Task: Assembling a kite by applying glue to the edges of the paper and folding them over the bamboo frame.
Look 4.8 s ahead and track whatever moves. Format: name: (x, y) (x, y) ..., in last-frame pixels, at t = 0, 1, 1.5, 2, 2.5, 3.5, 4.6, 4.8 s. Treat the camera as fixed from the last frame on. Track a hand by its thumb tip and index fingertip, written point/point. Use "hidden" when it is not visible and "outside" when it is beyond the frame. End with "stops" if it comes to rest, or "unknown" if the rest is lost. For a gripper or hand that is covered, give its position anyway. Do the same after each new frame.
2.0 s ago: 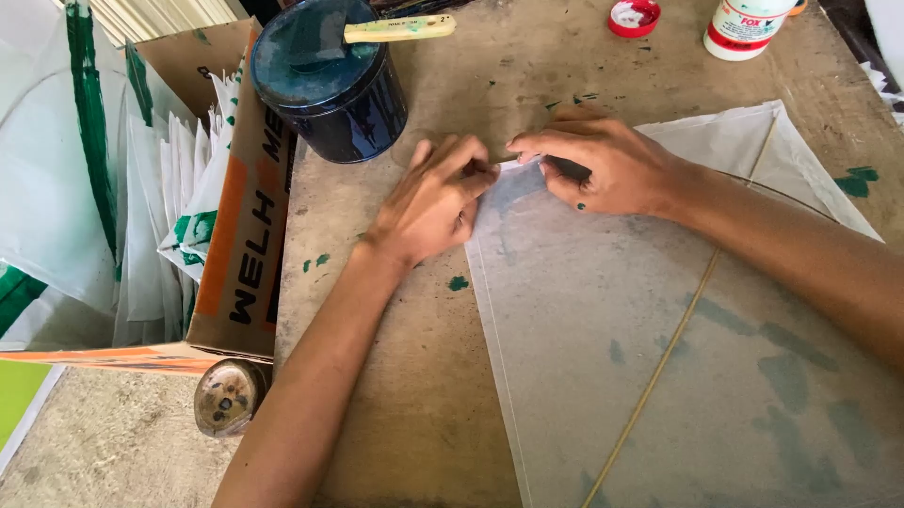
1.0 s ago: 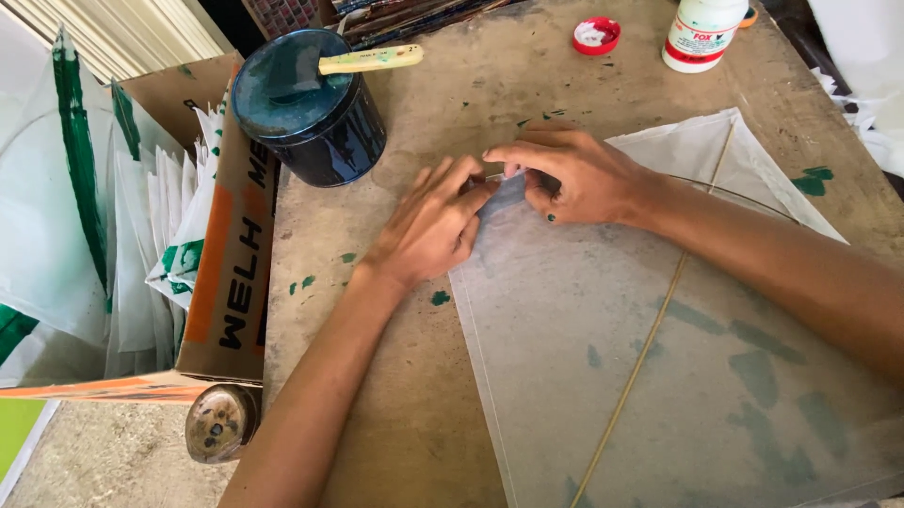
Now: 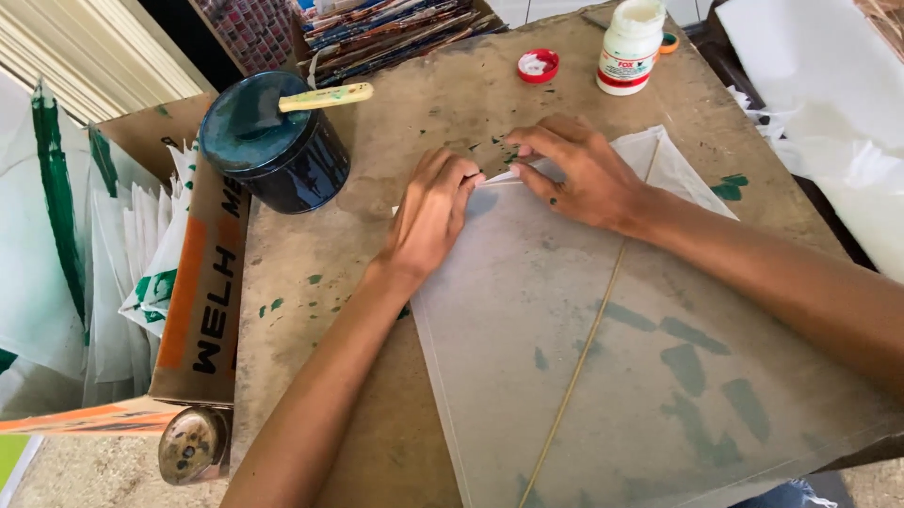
left hand: (484, 174)/(476, 181) (392, 164)/(378, 165) (487, 181)/(471, 169) (480, 193)/(479, 183) (482, 210)/(496, 198) (541, 235)/(493, 196) (480, 191)/(481, 181) (480, 190)/(484, 178)
right hand: (518, 165)/(501, 141) (531, 144)/(517, 123) (523, 160)/(516, 152) (525, 169)/(506, 150) (520, 166)/(497, 144) (522, 164)/(503, 145) (521, 165)/(510, 156) (522, 167)/(509, 157)

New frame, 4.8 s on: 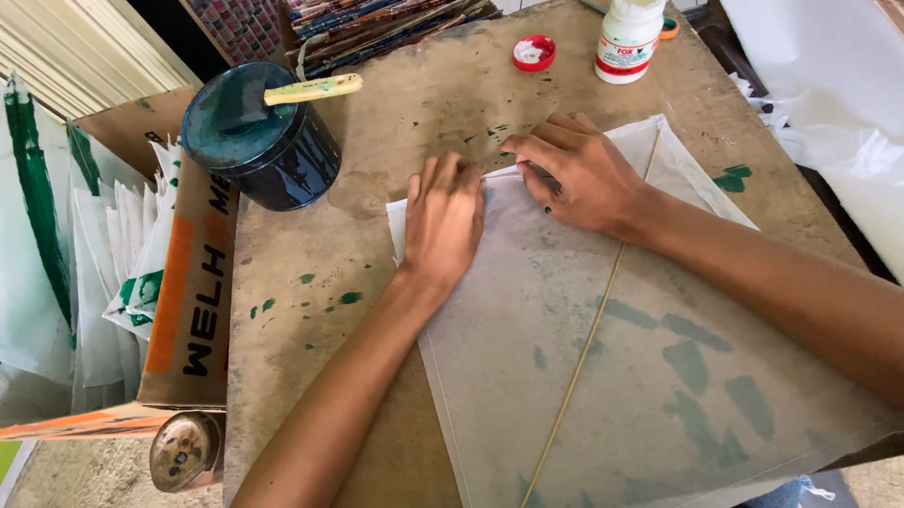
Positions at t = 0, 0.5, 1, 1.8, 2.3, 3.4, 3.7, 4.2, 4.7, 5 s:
right hand: (521, 164)/(508, 153) (508, 177)/(496, 150) (501, 218)/(487, 188) (528, 190)/(511, 152) (524, 194)/(501, 158) (529, 194)/(508, 167) (537, 180)/(520, 160) (535, 168)/(518, 147) (534, 168)/(527, 159) (536, 169)/(525, 162)

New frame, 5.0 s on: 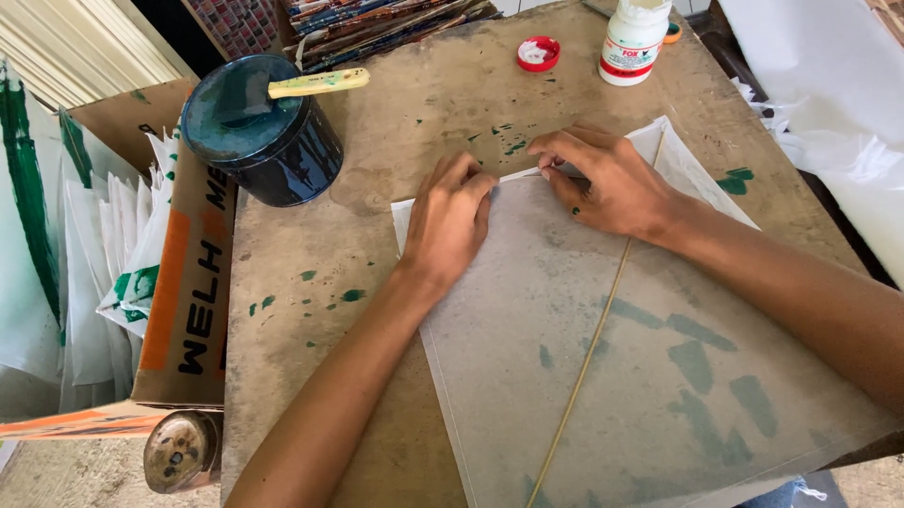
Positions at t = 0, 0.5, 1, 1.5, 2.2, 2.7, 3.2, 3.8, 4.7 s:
left hand: (480, 194)/(494, 188) (481, 191)/(493, 189) (487, 199)/(498, 192) (492, 201)/(509, 193) (493, 205)/(515, 195) (525, 192)/(518, 181) (570, 180)/(557, 166) (571, 167)/(567, 169) (575, 164)/(572, 167)
right hand: (544, 167)/(533, 160) (544, 168)/(535, 161) (546, 168)/(533, 157) (549, 175)/(531, 157) (548, 175)/(531, 158) (560, 181)/(537, 146) (653, 150)/(627, 123) (643, 143)/(631, 132) (643, 143)/(637, 137)

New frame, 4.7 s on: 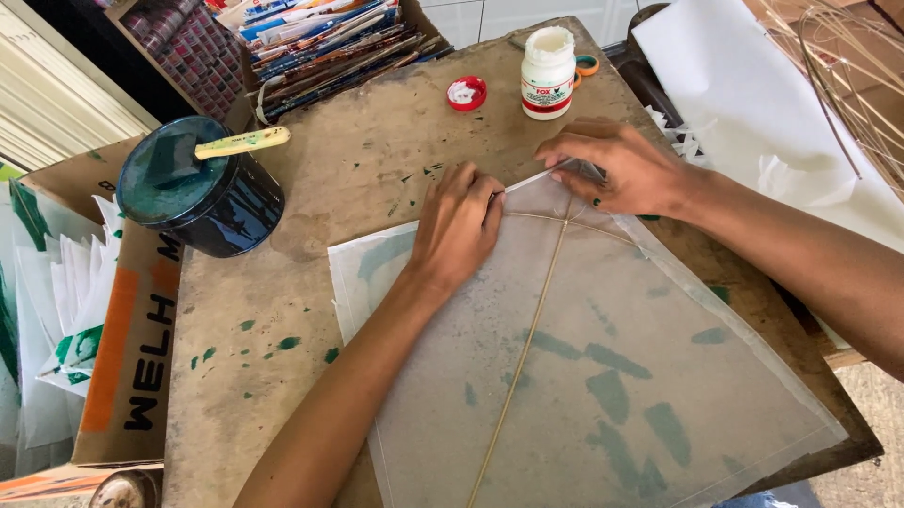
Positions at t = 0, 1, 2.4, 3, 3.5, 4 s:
right hand: (552, 174)/(546, 169) (568, 170)/(553, 160) (543, 179)/(537, 181) (545, 179)/(537, 181) (555, 180)/(540, 184) (572, 182)/(539, 182)

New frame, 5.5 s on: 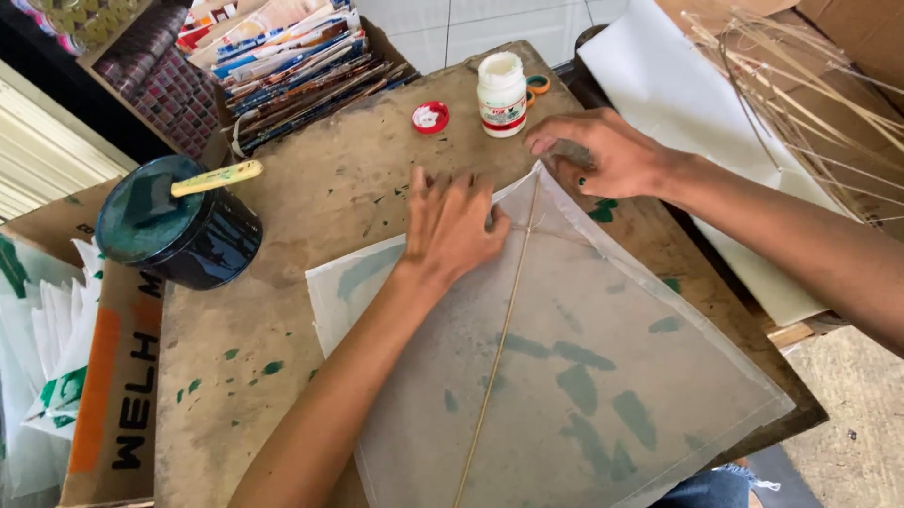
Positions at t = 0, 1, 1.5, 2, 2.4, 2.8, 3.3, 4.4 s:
translucent white paper kite with bamboo frame: (500, 347) (500, 341) (498, 344) (499, 342) (500, 343) (499, 343) (499, 348) (492, 374)
left hand: (491, 209)/(482, 201) (523, 183)/(519, 183) (523, 185)/(521, 185) (525, 188)/(523, 188) (525, 199)/(525, 196) (513, 195)/(525, 184) (477, 218)/(503, 187) (379, 254)/(382, 225)
right hand: (558, 158)/(530, 149) (540, 163)/(523, 149) (543, 163)/(530, 153) (550, 164)/(524, 152) (567, 167)/(520, 148) (570, 165)/(522, 147) (571, 173)/(515, 149) (438, 223)/(421, 209)

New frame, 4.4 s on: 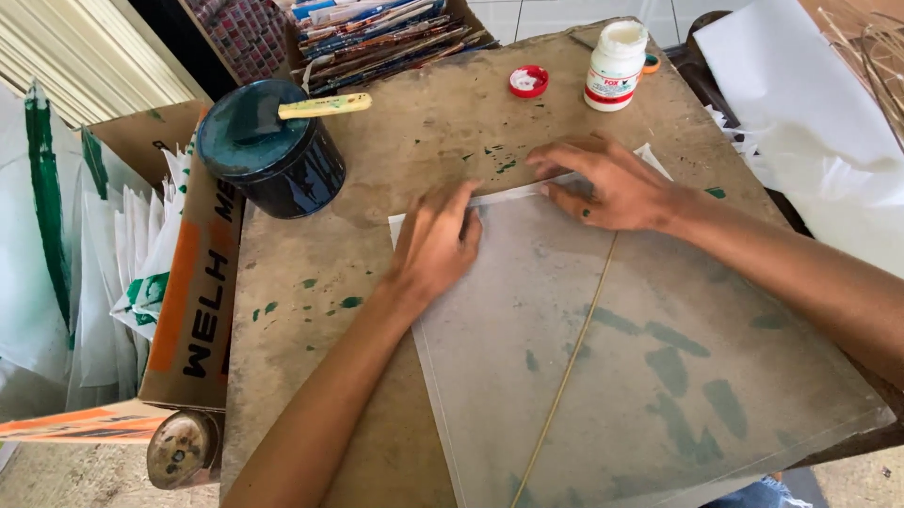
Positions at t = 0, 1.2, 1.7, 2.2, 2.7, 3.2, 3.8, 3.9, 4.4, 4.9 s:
translucent white paper kite with bamboo frame: (576, 346) (582, 322) (586, 321) (580, 322) (587, 307) (586, 299) (559, 304) (562, 304) (535, 314) (551, 313)
left hand: (475, 210)/(483, 181) (444, 180)/(452, 173) (479, 181)/(475, 186) (517, 173)/(501, 185) (565, 148)/(512, 165) (648, 146)/(621, 142) (565, 142)/(553, 121) (540, 142)/(534, 118) (459, 161)/(450, 145) (487, 144)/(477, 166)
right hand: (546, 186)/(532, 169) (515, 179)/(495, 148) (507, 185)/(492, 149) (548, 183)/(533, 145) (658, 145)/(635, 104) (638, 131)/(624, 93) (656, 170)/(617, 129) (663, 178)/(620, 131) (669, 169)/(640, 140) (641, 140)/(641, 121)

